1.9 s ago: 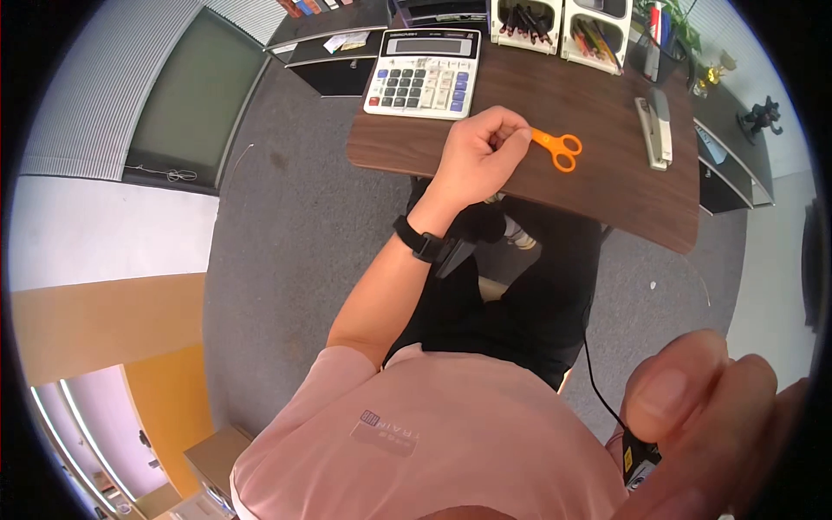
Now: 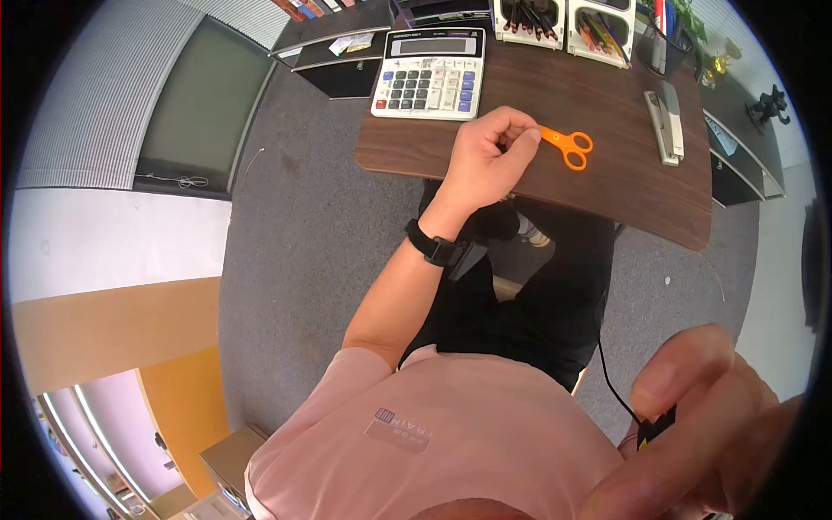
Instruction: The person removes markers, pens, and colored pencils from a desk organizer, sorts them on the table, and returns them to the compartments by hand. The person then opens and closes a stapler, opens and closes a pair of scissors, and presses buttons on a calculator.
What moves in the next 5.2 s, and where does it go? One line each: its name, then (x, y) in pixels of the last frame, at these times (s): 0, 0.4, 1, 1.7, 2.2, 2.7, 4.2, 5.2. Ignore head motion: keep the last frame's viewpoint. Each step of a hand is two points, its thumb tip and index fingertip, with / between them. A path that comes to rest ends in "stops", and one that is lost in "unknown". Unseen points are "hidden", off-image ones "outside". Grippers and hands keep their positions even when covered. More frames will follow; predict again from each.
orange scissors: (562, 140) (562, 140) (562, 140) (568, 182) (585, 158) (557, 143) outside outside
left hand: (532, 136)/(533, 135) (532, 137)/(534, 137) (534, 133)/(534, 131) (531, 133)/(535, 133) (525, 126)/(531, 127) (549, 157)/(554, 136) outside outside
right hand: (710, 513)/(719, 506) (710, 502)/(731, 484) (600, 194)/(606, 147) (580, 212)/(575, 171) (594, 174)/(597, 161) (554, 156)/(562, 134) (597, 161)/(598, 145) (598, 160)/(600, 145)

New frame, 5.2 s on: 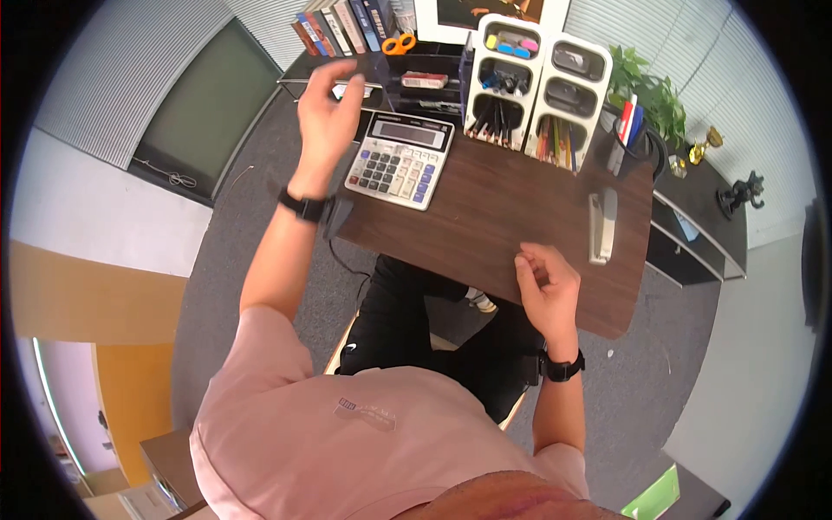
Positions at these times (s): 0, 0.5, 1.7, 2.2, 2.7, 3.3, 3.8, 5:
white desktop calculator: (400, 160) (400, 160) (405, 171) (496, 217) stops
left hand: (356, 80)/(353, 66) (364, 210)/(362, 195) (356, 172)/(355, 156) (457, 225)/(449, 189) (440, 208)/(433, 170) (436, 210)/(439, 193) (437, 209)/(440, 198) (438, 210)/(441, 200)
right hand: (521, 260)/(525, 247) (520, 258)/(525, 247) (400, 224)/(445, 181) (495, 275)/(544, 238) (534, 263)/(562, 230) (547, 254)/(555, 229) (549, 252)/(550, 233) (547, 252)/(548, 237)

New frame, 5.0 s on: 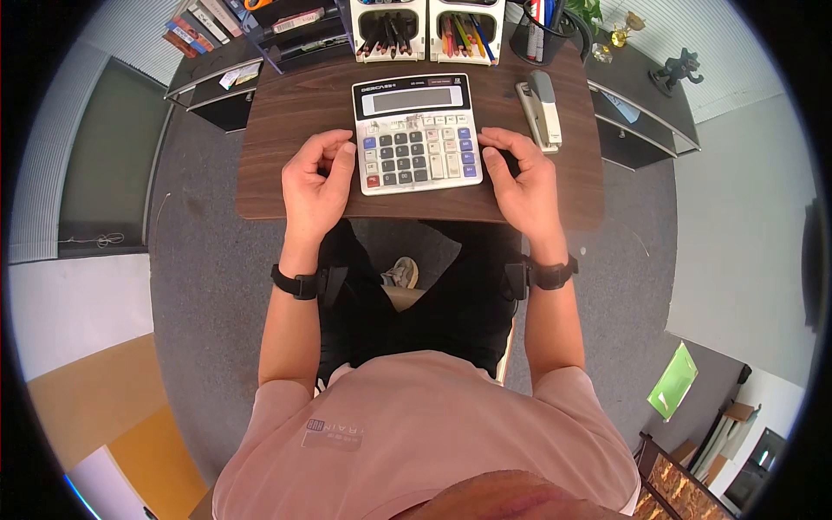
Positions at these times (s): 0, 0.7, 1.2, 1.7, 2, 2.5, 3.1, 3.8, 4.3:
left hand: (349, 146)/(349, 136) (343, 147)/(346, 133) (346, 145)/(346, 132) (415, 272)/(419, 261) (460, 206)/(445, 191) (429, 283)/(426, 280) (325, 137)/(334, 137) (348, 155)/(342, 146) (370, 156)/(360, 125)

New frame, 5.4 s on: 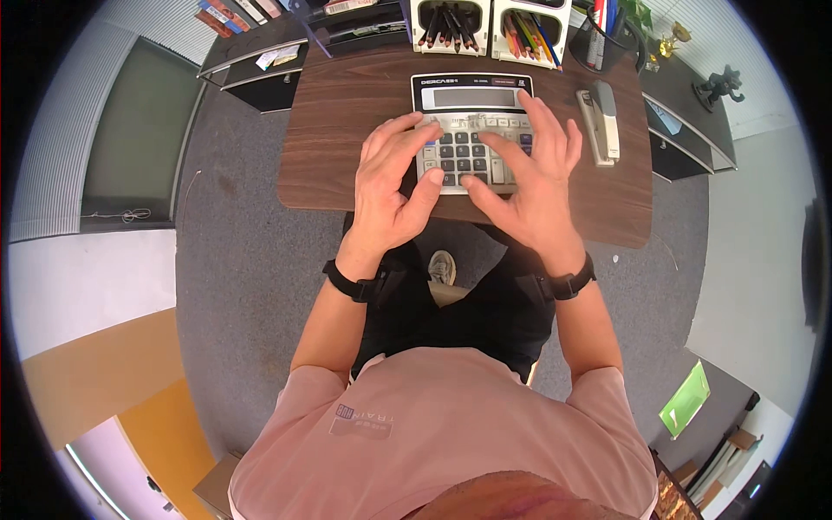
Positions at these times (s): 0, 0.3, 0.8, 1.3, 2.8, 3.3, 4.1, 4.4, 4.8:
right hand: (470, 182)/(487, 138) (467, 182)/(481, 139) (458, 195)/(466, 143) (469, 193)/(488, 140) (473, 196)/(490, 153) stops

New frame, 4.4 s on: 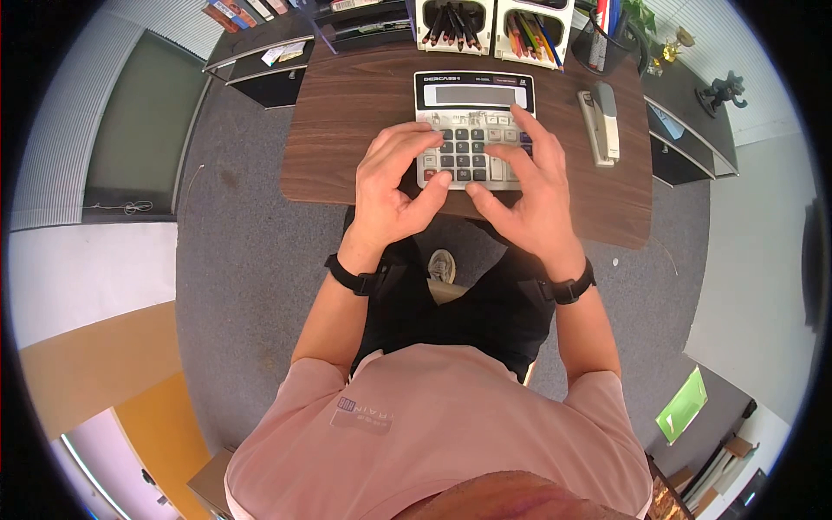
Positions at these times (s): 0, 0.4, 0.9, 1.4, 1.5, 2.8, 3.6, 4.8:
left hand: (443, 174)/(439, 137) (442, 173)/(440, 138) (444, 174)/(441, 141) (443, 174)/(441, 141) (441, 173)/(441, 142) (444, 162)/(441, 140) (441, 165)/(441, 142) (411, 140)/(412, 127)
right hand: (474, 189)/(493, 151) (475, 190)/(492, 151) (477, 186)/(494, 147) (478, 185)/(494, 149) (478, 184)/(494, 150) (484, 181)/(495, 155) (486, 181)/(497, 154) (523, 141)/(528, 126)

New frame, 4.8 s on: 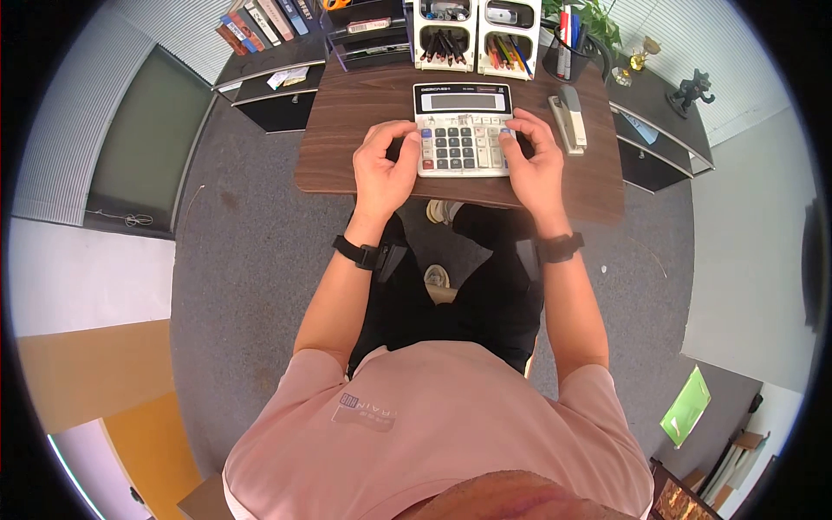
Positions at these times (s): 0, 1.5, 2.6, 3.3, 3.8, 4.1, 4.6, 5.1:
left hand: (412, 135)/(413, 125) (407, 131)/(409, 126) (419, 139)/(423, 124) (423, 142)/(429, 128) (436, 148)/(435, 122) (432, 148)/(430, 120) (430, 147)/(427, 125) (425, 145)/(425, 128)

